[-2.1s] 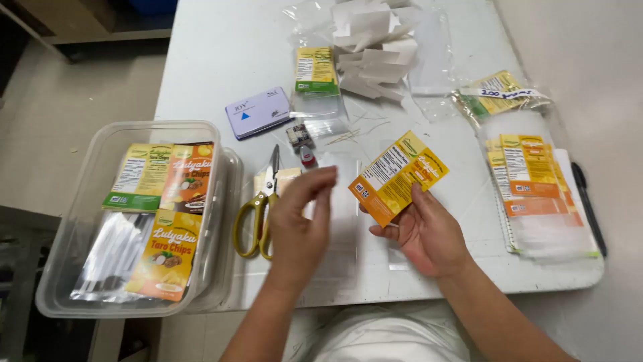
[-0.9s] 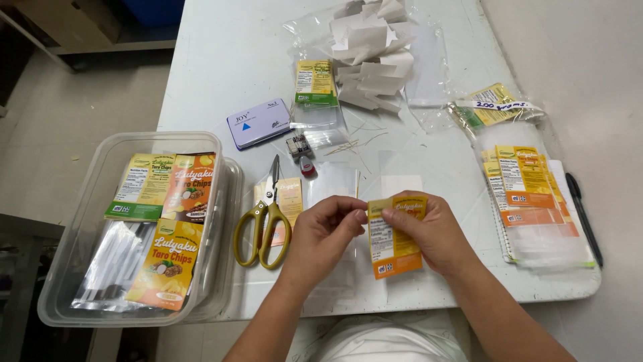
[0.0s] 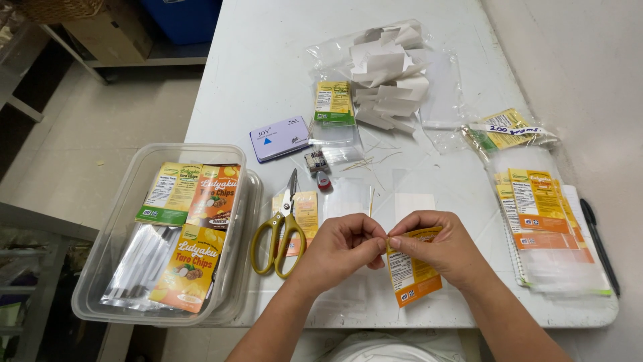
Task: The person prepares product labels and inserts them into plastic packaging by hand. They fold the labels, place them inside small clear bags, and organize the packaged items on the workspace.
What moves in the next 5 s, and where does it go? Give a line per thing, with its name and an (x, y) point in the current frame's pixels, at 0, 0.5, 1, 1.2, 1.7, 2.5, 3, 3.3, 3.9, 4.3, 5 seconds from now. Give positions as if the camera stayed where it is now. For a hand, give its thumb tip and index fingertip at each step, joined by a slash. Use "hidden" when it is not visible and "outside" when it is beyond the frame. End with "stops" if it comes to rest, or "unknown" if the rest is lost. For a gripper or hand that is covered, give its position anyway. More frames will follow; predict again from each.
yellow-orange nutrition label: (414, 266) (414, 267) (418, 262) (418, 261) (420, 262) (421, 266) (422, 266) (422, 268) (420, 269) (419, 272) (381, 220)
left hand: (385, 246)/(387, 244) (385, 245)/(387, 243) (390, 243)/(389, 243) (390, 245)/(390, 243) (386, 251)/(388, 251) (384, 249)/(392, 252) (386, 249)/(391, 255) (386, 249)/(390, 257) (387, 250)/(389, 256) (384, 256)/(386, 261) (398, 256)/(396, 252)
right hand: (388, 249)/(390, 242) (389, 248)/(391, 241) (392, 247)/(393, 238) (392, 248)/(393, 239) (396, 247)/(395, 246) (395, 248)/(395, 246) (396, 249)/(396, 248) (395, 251)/(397, 250) (394, 252)/(398, 251) (391, 257)/(396, 258) (401, 250)/(401, 214)

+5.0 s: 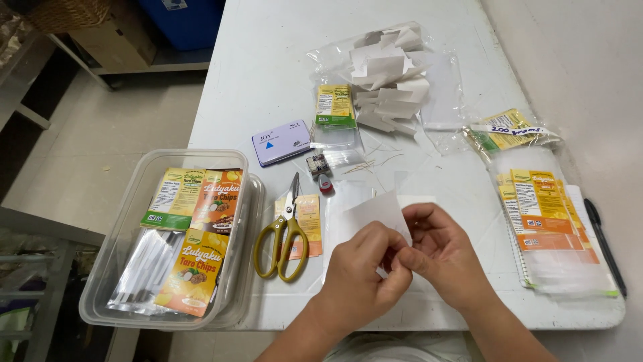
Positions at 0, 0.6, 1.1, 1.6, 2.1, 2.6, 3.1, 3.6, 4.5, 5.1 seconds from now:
yellow-orange nutrition label: (382, 223) (390, 221) (408, 211) (417, 227) (423, 220) stops
white label backing paper: (378, 217) (387, 212) (407, 211) hidden hidden hidden hidden hidden hidden hidden
left hand: (399, 259)/(397, 255) (394, 240)/(388, 241) (382, 220)/(391, 210) (404, 217)/(408, 212) (400, 223)/(396, 211) (403, 237)/(409, 219) (403, 237)/(410, 219) (404, 235)/(409, 214) (405, 234)/(407, 209) (404, 237)/(408, 217)
right hand: (403, 253)/(402, 217) (404, 240)/(404, 234) (420, 225)/(407, 213) (419, 216)/(422, 210) (433, 221)/(448, 197) (433, 236)/(438, 217) (432, 237)/(438, 218) (434, 238)/(436, 215) (434, 237)/(434, 213) (433, 234)/(427, 209)

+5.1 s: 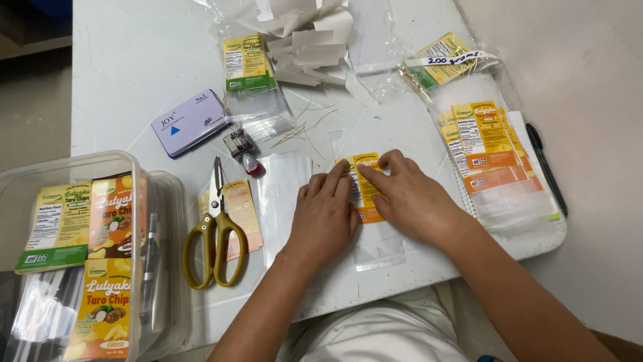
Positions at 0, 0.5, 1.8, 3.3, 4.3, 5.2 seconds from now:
yellow-orange nutrition label: (365, 188) (363, 192) hidden (489, 127) (477, 146) (477, 146)
clear plastic pouch: (370, 205) (370, 205) (370, 211) (492, 141) (484, 166) (484, 166)
yellow-handled scissors: (216, 218) (216, 218) (216, 218) (213, 219) (187, 254) (186, 263)
clear plastic pouch: (282, 215) (282, 215) (282, 215) (282, 215) (264, 234) (308, 212)
white label backing paper: hidden hidden (374, 207) (325, 28) stops
left hand: (348, 207)/(350, 183) (355, 223)/(353, 208) (340, 202)/(351, 193) (230, 247)/(223, 228) (216, 289)/(214, 268) (261, 255)/(241, 234)
right hand: (377, 198)/(368, 171) (355, 163)/(354, 157) (333, 213)/(340, 171) (505, 144)/(525, 102) (288, 233)/(287, 155) (330, 247)/(322, 207)

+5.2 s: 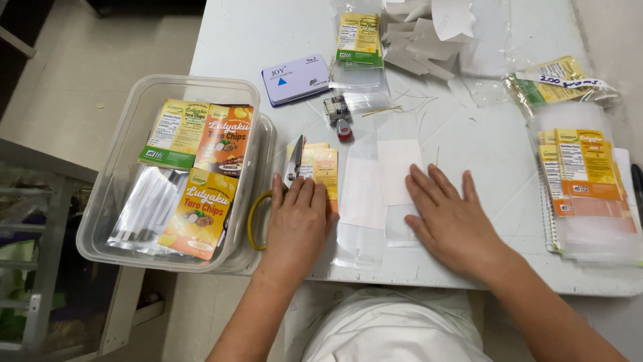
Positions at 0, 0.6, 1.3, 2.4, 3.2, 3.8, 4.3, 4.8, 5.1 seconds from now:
yellow-handled scissors: (283, 191) (286, 193) (312, 187) stops
yellow-orange nutrition label: (318, 176) (314, 168) (322, 152) (382, 226) (413, 212) (412, 214) (427, 229) stops
clear plastic pouch: (401, 179) (404, 178) (402, 177) (422, 163) stops
left hand: (333, 212)/(321, 187) (315, 195)/(322, 203) (289, 189)/(292, 172) (374, 198)/(374, 177) (387, 191)/(383, 173) (392, 191)/(391, 179) (405, 203)/(407, 201) (407, 204)/(405, 207) (407, 203)/(405, 206)
right hand: (402, 222)/(401, 184) (355, 266)/(347, 228) (377, 212)/(373, 175) (417, 182)/(391, 177) (429, 178)/(417, 157) (433, 181)/(425, 156) (408, 208)/(413, 199) stops

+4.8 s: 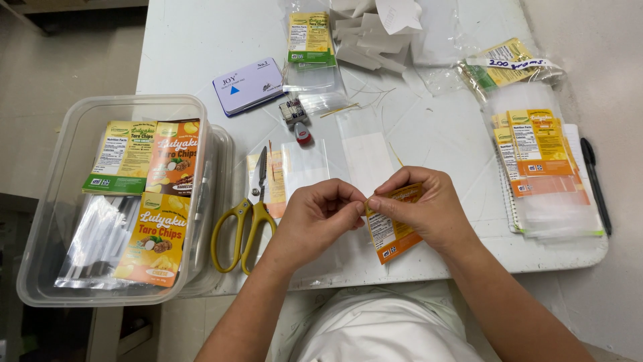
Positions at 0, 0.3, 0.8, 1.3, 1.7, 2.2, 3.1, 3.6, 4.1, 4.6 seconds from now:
left hand: (366, 204)/(366, 206) (366, 203)/(364, 206) (369, 205)/(369, 207) (364, 207)/(364, 210) (360, 211)/(363, 213) (359, 212)/(363, 216) stops

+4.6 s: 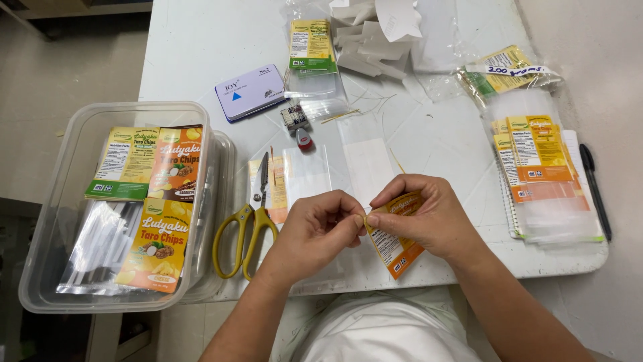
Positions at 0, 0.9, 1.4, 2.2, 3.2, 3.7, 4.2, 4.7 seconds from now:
yellow-orange nutrition label: (397, 234) (397, 237) (396, 237) (395, 235) (353, 193) (370, 181) (377, 184) (367, 227)
left hand: (362, 220)/(367, 226) (363, 229)/(367, 231) (362, 227)/(366, 230) (361, 223)/(364, 228) (360, 224)/(361, 230) (350, 198)/(347, 206) (360, 210)/(358, 186) (346, 225)/(365, 212)
right hand: (368, 226)/(374, 212) (366, 232)/(374, 217) (366, 232)/(374, 215) (367, 230)/(373, 215) (375, 213)/(370, 188) (390, 203)/(383, 192) (390, 202)/(380, 183) (375, 217)/(364, 212)

